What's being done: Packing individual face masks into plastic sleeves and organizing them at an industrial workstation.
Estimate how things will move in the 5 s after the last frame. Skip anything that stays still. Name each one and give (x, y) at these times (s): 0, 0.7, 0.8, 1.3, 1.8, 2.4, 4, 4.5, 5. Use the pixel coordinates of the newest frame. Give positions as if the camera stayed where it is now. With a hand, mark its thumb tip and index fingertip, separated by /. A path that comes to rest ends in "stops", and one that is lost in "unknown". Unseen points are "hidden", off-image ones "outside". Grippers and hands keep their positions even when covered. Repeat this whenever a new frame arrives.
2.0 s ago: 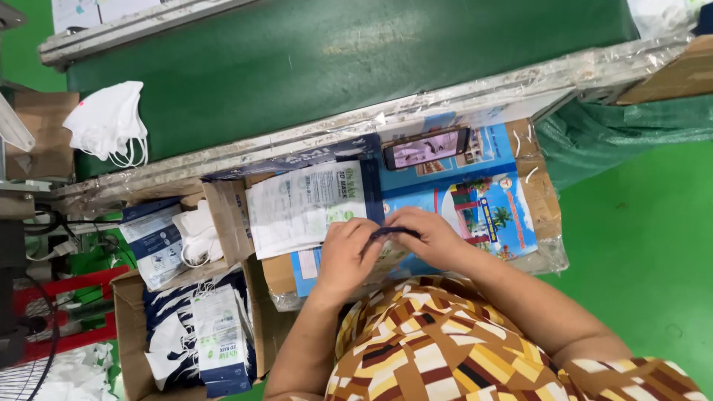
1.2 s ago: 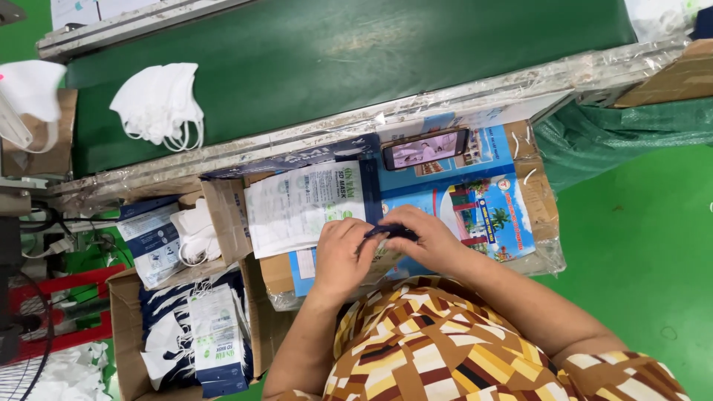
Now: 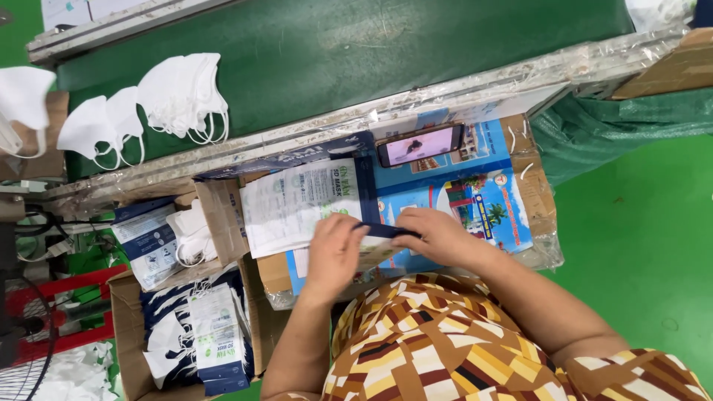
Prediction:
white and navy plastic mask sleeve: (377, 246) (636, 14) hidden hidden hidden hidden hidden hidden hidden
stack of white and navy plastic sleeves: (308, 206) (308, 206) (308, 206) (299, 197) (301, 196) (298, 193) (293, 198) stops
white and navy plastic mask sleeve: (310, 204) (310, 204) (310, 204) (299, 194) (302, 195) (299, 192) (294, 197) stops
left hand: (363, 229)/(362, 227) (367, 207)/(340, 179) (386, 214)/(361, 179) (274, 243)/(249, 241) (259, 236)/(239, 237) (351, 214)/(347, 190) (343, 214)/(339, 191) stops
right hand: (395, 243)/(399, 233) (546, 125)/(536, 113) (490, 152)/(483, 141) (419, 202)/(417, 195) (410, 207)/(410, 202) stops

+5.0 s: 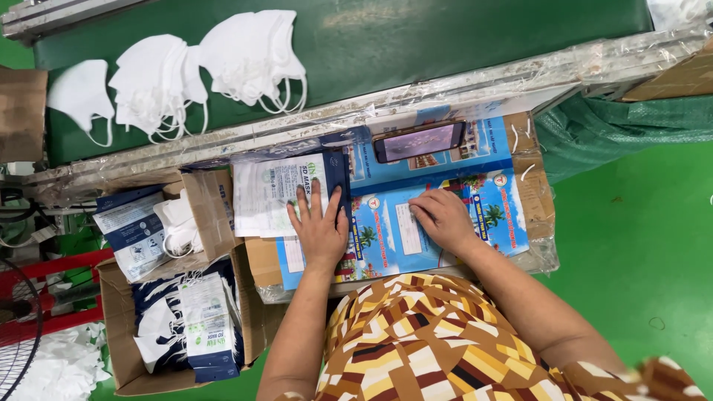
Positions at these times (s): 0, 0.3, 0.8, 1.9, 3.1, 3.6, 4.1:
bunch of white face masks: (252, 57) (252, 57) (252, 57) (269, 60) (404, 226) (401, 233) (512, 235)
left hand: (342, 212)/(338, 189) (342, 213)/(338, 189) (341, 212)/(337, 188) (266, 98)/(259, 77) (394, 243)/(394, 199) (391, 241)/(399, 206) (356, 198)/(345, 181)
right hand: (413, 209)/(413, 203) (414, 210)/(414, 203) (413, 209)/(413, 203) (414, 209)/(414, 202) (407, 243)/(411, 205) (401, 250)/(399, 229) (449, 221)/(439, 217)

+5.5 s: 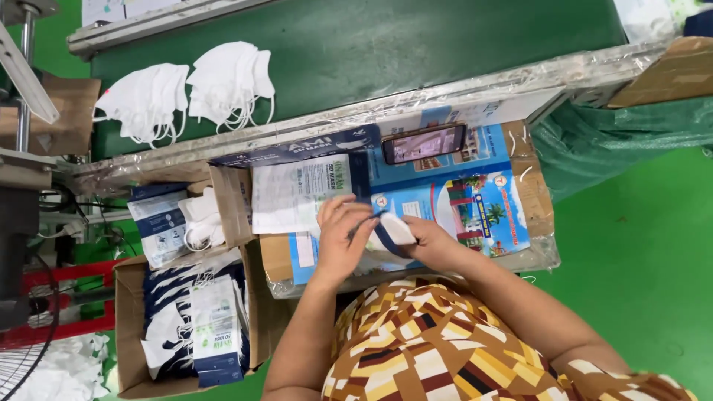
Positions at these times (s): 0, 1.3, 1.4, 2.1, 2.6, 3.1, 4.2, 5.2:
white and navy plastic mask sleeve: (377, 241) (379, 249) (376, 245) (540, 61) (662, 6) stops
bunch of white face masks: (231, 84) (231, 84) (231, 84) (231, 84) (319, 58) (400, 204) (409, 208) (409, 210)
left hand: (373, 222)/(365, 211) (371, 232)/(369, 226) (364, 223)/(362, 219) (341, 125)/(318, 97) (313, 84)/(308, 68) (388, 244)/(375, 185) (397, 229)/(394, 189) (397, 226)/(402, 194)
right hand: (396, 245)/(389, 234) (412, 236)/(405, 227) (422, 233)/(414, 225) (525, 145)/(520, 139) (466, 201)/(461, 184) (420, 232)/(418, 200) (419, 231)/(413, 203) (409, 241)/(413, 197)

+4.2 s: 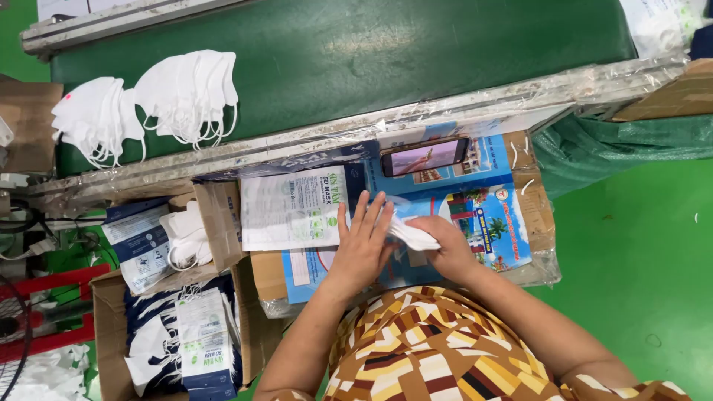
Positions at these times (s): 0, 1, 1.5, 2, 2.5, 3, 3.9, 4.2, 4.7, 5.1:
bunch of white face masks: (409, 229) (409, 231) (408, 237) (453, 234) (422, 223) (403, 213) (438, 229) (439, 220) (449, 199) (457, 200)
white and navy plastic mask sleeve: (303, 206) (303, 206) (303, 206) (303, 206) (299, 206) (353, 204) (303, 215) stops
left hand: (395, 245)/(391, 206) (395, 242)/(400, 210) (403, 247)/(414, 221) (354, 212)/(346, 193) (347, 198)/(339, 200) (379, 235)/(370, 236) (350, 203)/(339, 189) (377, 199)/(396, 185) (397, 226)/(390, 205) (404, 231)/(406, 227)
right hand: (417, 245)/(410, 218) (406, 255)/(410, 211) (410, 251)/(405, 236) (460, 234)/(453, 221) (436, 238)/(427, 221) (399, 211)/(406, 201) (452, 216)/(450, 208) (454, 207)/(451, 206) (472, 182)/(459, 177) (481, 183)/(454, 176)

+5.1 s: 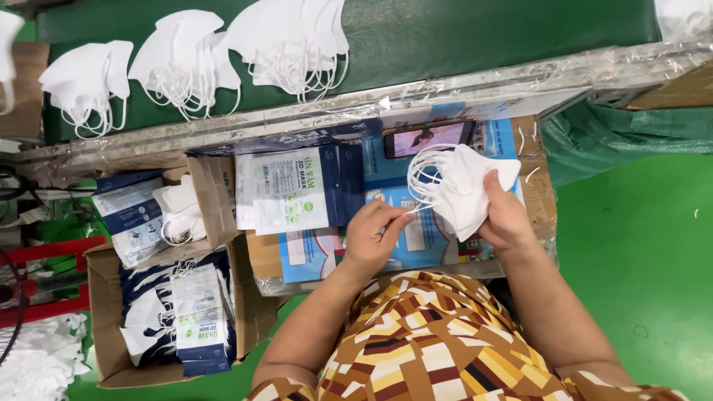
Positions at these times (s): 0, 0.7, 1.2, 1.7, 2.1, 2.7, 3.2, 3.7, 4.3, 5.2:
bunch of white face masks: (463, 187) (414, 214) (450, 193) (438, 201) (434, 198) (434, 165) (349, 184) (406, 200) (437, 223) (488, 240)
tangled pair of white face masks: hidden hidden hidden hidden (384, 246) (286, 323) outside (257, 377) (134, 380) (184, 389)
left hand: (408, 217)/(409, 213) (333, 200)/(347, 205) (403, 235)/(394, 212) (411, 222)/(411, 216) (338, 213)/(344, 214) (333, 231)/(339, 224) (250, 328)/(258, 320) (226, 350)/(234, 350) (152, 315)/(140, 308) (434, 282)/(442, 272)
right hand: (490, 170)/(461, 161) (434, 204)/(421, 195) (471, 185)/(447, 175) (463, 192)/(440, 179) (453, 193)/(423, 187) (343, 134)/(320, 140) (292, 183)/(279, 200) (388, 154)/(377, 168) (454, 214)/(437, 212) (508, 234)/(483, 225)

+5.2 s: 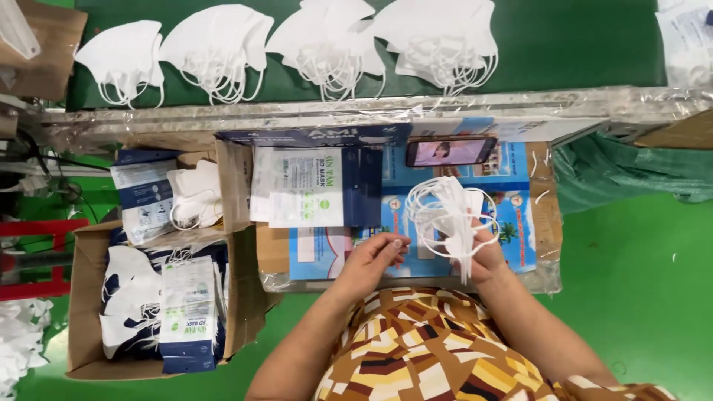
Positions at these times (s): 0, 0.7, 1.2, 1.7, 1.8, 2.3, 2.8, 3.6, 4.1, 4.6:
bunch of white face masks: (451, 219) (450, 272) (481, 220) (464, 236) (455, 240) (467, 230) (476, 234) (474, 233) (464, 231) (466, 229)
left hand: (398, 247)/(406, 240) (410, 210)/(428, 202) (421, 213)/(454, 227) (433, 244)/(437, 248) (420, 245)/(427, 251) (382, 250)/(381, 242) (416, 250)/(415, 235) (432, 241)/(433, 233) stops
right hand: (469, 214)/(448, 207) (478, 258)/(466, 242) (494, 211)/(474, 200) (480, 225)/(453, 218) (477, 226)/(445, 222) (482, 211)/(453, 201) (478, 213)/(452, 206) (481, 211)/(448, 202) (461, 208)/(440, 200) (457, 209)/(441, 205)

